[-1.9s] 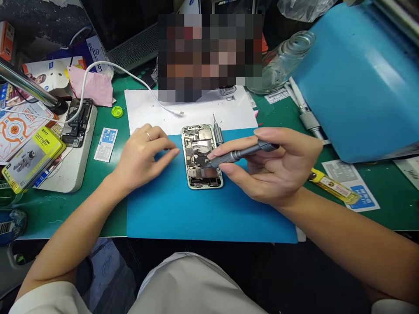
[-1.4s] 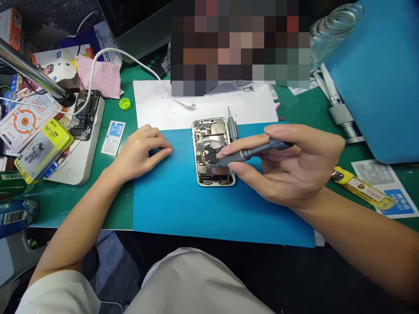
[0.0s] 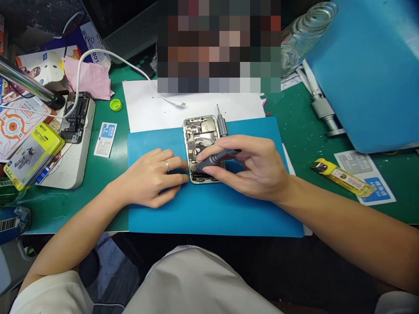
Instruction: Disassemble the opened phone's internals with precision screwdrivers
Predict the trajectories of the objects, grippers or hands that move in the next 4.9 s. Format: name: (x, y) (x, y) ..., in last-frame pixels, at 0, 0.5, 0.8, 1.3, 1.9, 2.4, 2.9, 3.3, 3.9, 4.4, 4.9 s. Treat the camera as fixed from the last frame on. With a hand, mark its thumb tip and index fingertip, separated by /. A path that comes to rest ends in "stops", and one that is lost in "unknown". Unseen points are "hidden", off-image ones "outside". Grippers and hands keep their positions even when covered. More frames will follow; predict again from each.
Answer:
gray precision screwdriver with flared cap: (213, 158) (213, 159) (221, 157) (214, 159) (210, 159) (220, 153) (215, 159) (216, 161) (230, 154) (223, 148) (225, 145)
left hand: (178, 185)/(189, 181) (182, 186)/(194, 181) (184, 188)/(193, 181) (183, 187)/(194, 180) (184, 188)/(196, 178) (183, 187)/(191, 179) (182, 185)/(188, 182) (188, 185)/(184, 179) (188, 183)/(182, 184) (189, 185)/(196, 168) (190, 186)/(195, 169)
right hand: (204, 171)/(216, 143) (203, 172)/(212, 145) (205, 171)/(221, 145) (203, 172)/(213, 144) (202, 171)/(203, 151) (208, 166)/(222, 138) (205, 171)/(213, 145) (206, 171)/(214, 151) (212, 166)/(231, 140) (207, 157)/(210, 142) (209, 157)/(219, 134)

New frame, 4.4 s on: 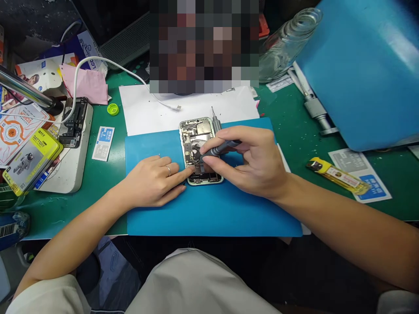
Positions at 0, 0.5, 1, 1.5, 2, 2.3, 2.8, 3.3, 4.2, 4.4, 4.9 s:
gray precision screwdriver with flared cap: (219, 149) (220, 147) (227, 147) (225, 154) (227, 154) (229, 154) (219, 155) (371, 66) (261, 134) stops
gray precision screwdriver with flared cap: (316, 108) (316, 108) (316, 108) (316, 108) (316, 108) (316, 108) (316, 108) (316, 108) (316, 108) (312, 105) (292, 119)
left hand: (186, 187)/(193, 170) (187, 188)/(192, 171) (144, 169)/(154, 168) (157, 174)/(158, 170) (188, 188)/(180, 181) (151, 169)/(156, 164) (146, 170)/(150, 168) (149, 165)/(148, 167) (149, 163)/(146, 165) (148, 163)/(146, 165) (164, 165)/(162, 167)
right hand: (203, 159)/(205, 144) (205, 158)/(212, 136) (209, 159)/(222, 131) (208, 166)/(221, 137) (207, 165)/(224, 136) (209, 164)/(228, 132) (205, 167)/(207, 148) (310, 98)/(363, 25) (301, 131)/(296, 115) (288, 135)/(307, 135) (279, 136)/(272, 135)

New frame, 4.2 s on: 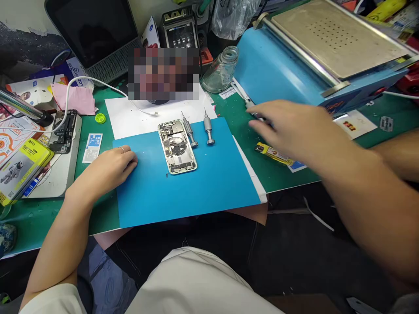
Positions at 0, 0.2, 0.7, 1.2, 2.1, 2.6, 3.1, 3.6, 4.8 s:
gray precision screwdriver with flared cap: (208, 128) (208, 128) (208, 128) (208, 128) (197, 119) stops
dark gray ribbed precision screwdriver: (189, 132) (189, 132) (189, 132) (189, 132) (189, 132) (185, 131) (225, 141) (223, 139) (165, 138)
gray precision screwdriver with flared cap: (251, 107) (248, 109) (236, 118) (214, 125) (203, 118) stops
left hand: (136, 162)/(134, 165) (135, 162)/(134, 165) (148, 162)/(147, 164) (145, 161)/(145, 164) (144, 160)/(143, 163) (146, 159)/(146, 163) (144, 152)/(144, 157) (144, 149)/(141, 155) (142, 144)/(138, 151)
right hand: (244, 126)/(239, 116) (239, 131)/(252, 130) (231, 132)/(228, 132) (218, 149)/(211, 134) (206, 136)/(198, 125) (196, 147)/(189, 149) (233, 144)/(229, 138) (238, 123)/(227, 124) (159, 146)/(167, 141)

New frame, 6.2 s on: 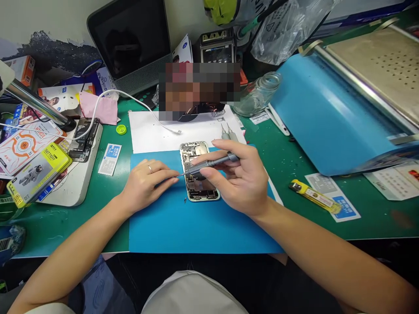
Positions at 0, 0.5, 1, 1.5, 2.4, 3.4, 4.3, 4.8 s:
dark gray ribbed precision screwdriver: (208, 163) (208, 164) (211, 163) (209, 164) (208, 164) (206, 166) (242, 163) (234, 170)
left hand: (177, 180)/(179, 175) (178, 181)/(178, 176) (179, 182)/(178, 174) (178, 181)/(179, 179) (178, 181)/(178, 181) (185, 193)/(178, 169) (186, 203)/(198, 186) (186, 198)/(196, 185)
right hand: (199, 171)/(213, 143) (198, 174)/(209, 147) (201, 170)/(214, 143) (200, 171)/(213, 144) (200, 172)/(210, 142) (198, 173)/(211, 144) (228, 170)/(260, 141) (221, 177)/(247, 151)

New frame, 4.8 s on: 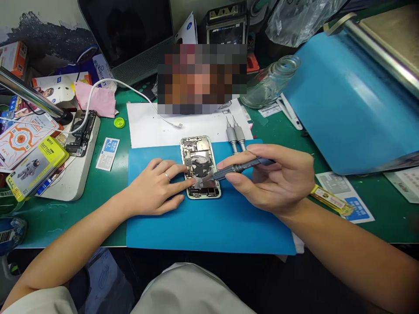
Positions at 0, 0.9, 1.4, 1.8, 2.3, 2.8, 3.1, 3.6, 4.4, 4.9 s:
dark gray ribbed precision screwdriver: (236, 168) (212, 183) (207, 183) (205, 186) (206, 183) (216, 177) (219, 174) (219, 175) stops
left hand: (184, 195)/(196, 181) (185, 193)/(195, 183) (185, 194)/(196, 182) (185, 194)/(194, 184) (184, 194)/(195, 182) (187, 196)/(194, 182) (191, 198)/(195, 183) (190, 192)/(190, 188) stops
right hand: (222, 175)/(251, 148) (205, 185)/(202, 181) (211, 192)/(208, 176) (212, 187)/(200, 179) (204, 187)/(207, 172) (211, 182)/(223, 162) (211, 182)/(231, 158) stops

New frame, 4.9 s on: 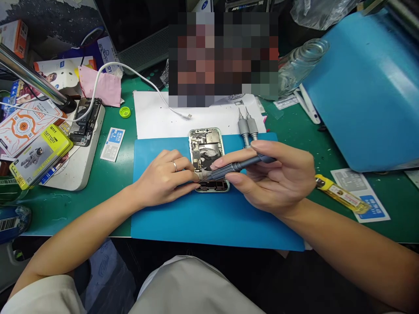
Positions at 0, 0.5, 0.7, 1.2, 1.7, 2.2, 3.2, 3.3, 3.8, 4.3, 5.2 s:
dark gray ribbed precision screwdriver: (235, 167) (232, 167) (232, 166) (236, 166) (236, 166) (241, 164) (228, 170) (227, 170) (222, 171) (218, 178) (215, 177)
left hand: (201, 185)/(195, 182) (201, 186)/(194, 182) (201, 185)/(193, 182) (201, 185)/(194, 181) (202, 186)/(196, 181) (202, 187)/(198, 176) stops
right hand: (225, 175)/(257, 145) (221, 176)/(251, 145) (222, 173)/(250, 146) (223, 176)/(260, 143) (223, 175)/(257, 145) (226, 176)/(263, 142) (218, 176)/(239, 154) (217, 177)/(237, 155) (214, 176)/(230, 153) (218, 187)/(225, 174) (221, 182)/(212, 174)

